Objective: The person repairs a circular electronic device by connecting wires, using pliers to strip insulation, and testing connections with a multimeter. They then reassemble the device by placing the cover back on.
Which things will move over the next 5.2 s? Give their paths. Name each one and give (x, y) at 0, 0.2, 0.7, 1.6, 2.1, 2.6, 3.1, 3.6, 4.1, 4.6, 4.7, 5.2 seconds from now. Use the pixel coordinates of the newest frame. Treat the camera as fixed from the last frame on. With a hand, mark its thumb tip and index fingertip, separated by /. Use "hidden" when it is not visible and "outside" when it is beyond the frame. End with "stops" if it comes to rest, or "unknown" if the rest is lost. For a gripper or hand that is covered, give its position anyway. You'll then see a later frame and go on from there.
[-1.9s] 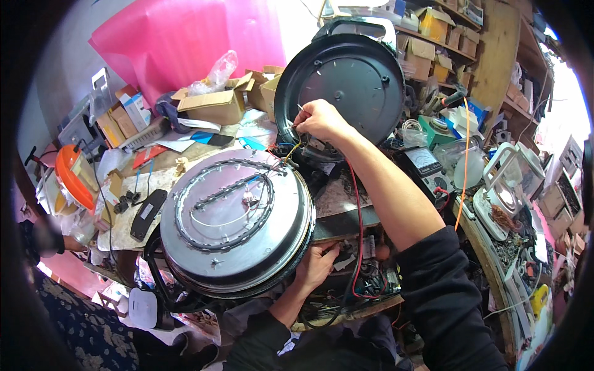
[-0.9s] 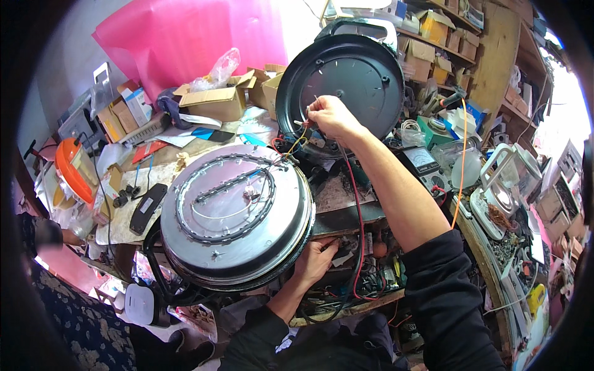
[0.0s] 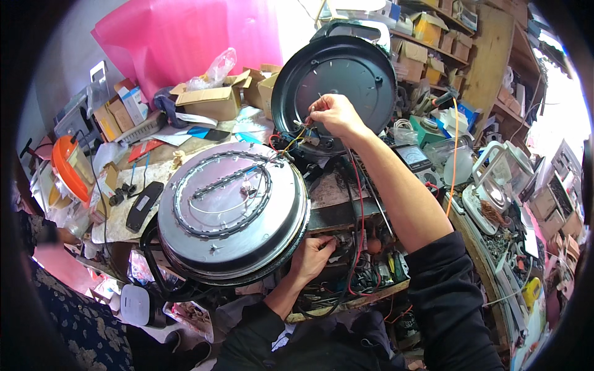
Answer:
red multimeter probe: (324, 100) (324, 101) (326, 105) (337, 117) (354, 244) (373, 246) stops
small silver pliers: hidden hidden hidden hidden hidden hidden hidden hidden hidden hidden (382, 133) (395, 133)
left hand: (335, 242)/(336, 240) (335, 243)/(336, 243) (336, 257)/(333, 245) (311, 129)/(313, 122) (315, 123)/(309, 121) (308, 113)/(306, 114) (305, 113)/(301, 113) (306, 119)/(304, 116) (305, 119)/(305, 116) (304, 117)/(305, 115) (304, 118)/(303, 116) (310, 121)/(309, 116)
right hand: (311, 116)/(309, 114) (311, 117)/(311, 114) (313, 121)/(313, 119) (318, 128)/(319, 124) (346, 243)/(349, 232) (365, 209)/(366, 208) (372, 161)/(372, 156) (381, 141)/(381, 139) (369, 161)/(371, 158) (388, 135)/(383, 142) (391, 129)/(380, 135) (389, 143)/(394, 148)

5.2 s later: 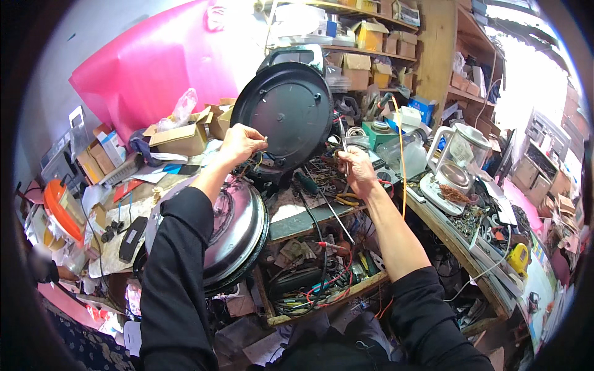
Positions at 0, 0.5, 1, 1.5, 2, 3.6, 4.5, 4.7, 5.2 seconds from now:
thin appliance wires with connector: (263, 148) (266, 149) (267, 148) (269, 148) (268, 147) (245, 142) (243, 141) (253, 142) (251, 144)
small silver pliers: (344, 142) (347, 146) (283, 149) (282, 145) (281, 145) (331, 186) (338, 190) stops
green-handled pliers: hidden hidden hidden hidden hidden hidden (437, 283) (438, 281) (459, 289)
left hand: (267, 145)/(266, 140) (267, 145)/(267, 140) (269, 144)/(267, 141) (272, 144)/(273, 142) (271, 144)/(274, 142) (248, 133)/(252, 132) (243, 136)/(246, 133) (251, 139)/(253, 137) (252, 135)/(253, 133)
right hand: (341, 152)/(346, 155) (347, 152)/(355, 160) (290, 169)/(296, 164) (293, 164)/(295, 158) (293, 162)/(295, 157) (332, 203)/(340, 201) (437, 296)/(443, 291) (440, 291)/(443, 289) (449, 291)/(457, 288)

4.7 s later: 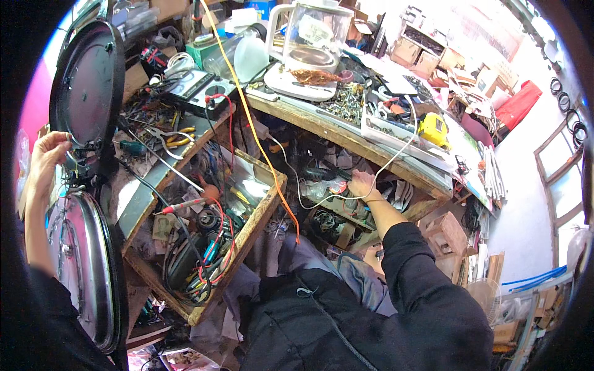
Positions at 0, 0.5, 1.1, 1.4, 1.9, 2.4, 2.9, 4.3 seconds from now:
thin appliance wires with connector: (71, 145) (71, 147) (79, 143) (80, 143) (85, 146) stops
green-handled pliers: (343, 173) (371, 174) (367, 253) (257, 181) (104, 152) (106, 151) (106, 152) (107, 146)
left hand: (67, 144)/(69, 140) (67, 138)/(68, 135) (78, 136)/(81, 132) (80, 137)/(82, 136) (84, 145)/(86, 138) stops
right hand: (350, 183)/(353, 179) (361, 181)/(368, 173) (385, 263)/(375, 257) (292, 231)/(260, 213) (121, 188)/(126, 175) (129, 181)/(127, 164) (131, 178)/(128, 164) (121, 173)/(118, 164)

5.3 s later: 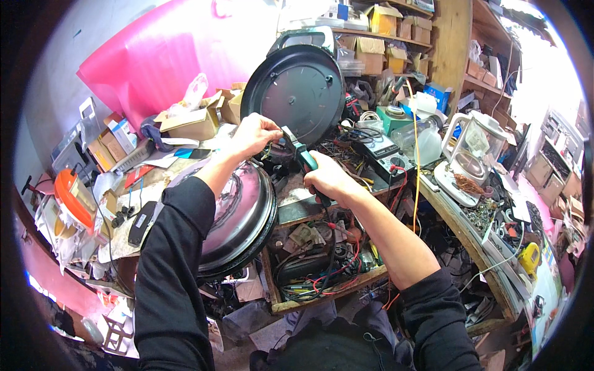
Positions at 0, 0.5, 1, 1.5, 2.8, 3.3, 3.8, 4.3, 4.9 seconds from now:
green-handled pliers: (304, 157) (305, 158) (306, 159) (306, 159) (305, 160) (305, 162) (305, 162) (306, 161) (319, 175)
right hand: (306, 182)/(309, 171) (303, 184)/(305, 172) (304, 182)/(304, 170) (301, 179)/(302, 168) (304, 186)/(305, 172) (305, 185)/(306, 174) (304, 187)/(305, 173) (303, 185)/(305, 172) (335, 196)/(332, 183)

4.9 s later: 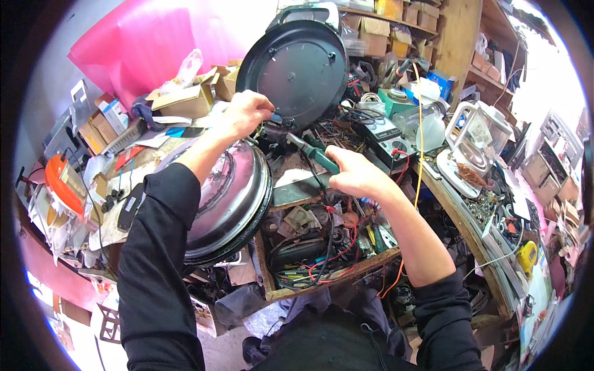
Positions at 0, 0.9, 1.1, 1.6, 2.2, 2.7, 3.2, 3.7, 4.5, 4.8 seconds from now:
red multimeter probe: (339, 213) (339, 213) (339, 213) (339, 213) (339, 213) (339, 213) (339, 213) (339, 213) (371, 239) (364, 234)
thin appliance wires with connector: (270, 117) (263, 117) (263, 113) (244, 110) (248, 117) stops
green-handled pliers: (318, 156) (349, 149) (348, 142) (341, 141) (346, 146) (351, 152) stops
black power plug with cord: hidden hidden hidden hidden hidden hidden (314, 228) (296, 237) (283, 240) (275, 244)
left hand: (267, 114)/(272, 109) (262, 112)/(259, 110) (261, 104)/(260, 106) (242, 95)/(243, 96) (209, 121)/(208, 118) (281, 268)/(281, 254) (316, 232)/(314, 229) (299, 246)/(294, 230) (279, 241)/(285, 234) (269, 243)/(274, 234)
right hand: (334, 179)/(331, 165) (358, 160)/(359, 148) (357, 152)/(362, 145) (344, 140)/(352, 133) (338, 159)/(341, 157) (351, 168)/(370, 179) (362, 169)/(371, 178) (373, 230)/(371, 214) (364, 239)/(373, 242) (357, 241)/(347, 234)

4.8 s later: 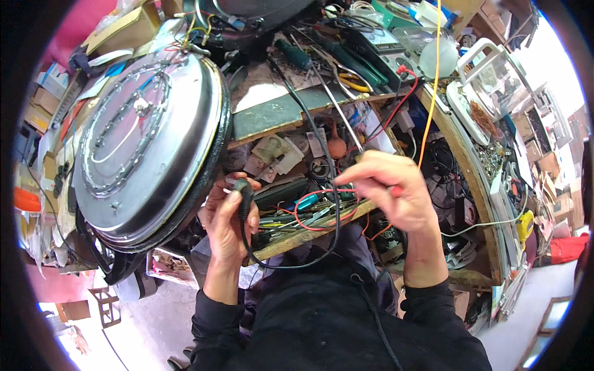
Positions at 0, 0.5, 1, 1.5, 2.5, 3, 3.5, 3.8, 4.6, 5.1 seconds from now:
red multimeter probe: (379, 186) (268, 181) (287, 184) (315, 188) (292, 181) (333, 168) (331, 167) (341, 160) (392, 131) (341, 65)
black power plug with cord: (242, 191) (248, 185) (243, 189) (239, 192) (261, 186) (257, 183) (266, 194) (267, 195) (254, 187) (258, 184)
gray multimeter probe with black lead: hidden hidden hidden hidden hidden (306, 184) (298, 181) (299, 177) (288, 153) (294, 154)
left hand: (234, 192)/(240, 176) (244, 196)/(241, 171) (235, 196)/(239, 173) (227, 195)/(235, 178) (249, 188)/(252, 171) (248, 190)/(249, 170) (257, 197)/(259, 179) (255, 195)/(259, 179) (240, 187)/(251, 176) (245, 185)/(255, 175)
right hand: (357, 186)/(344, 176) (271, 183)/(271, 177) (277, 196)/(271, 188) (308, 178)/(315, 169) (299, 183)/(293, 166) (334, 191)/(339, 188) (326, 176)/(327, 167) (326, 169)/(327, 161) (383, 129)/(374, 107) (308, 97)/(359, 79)

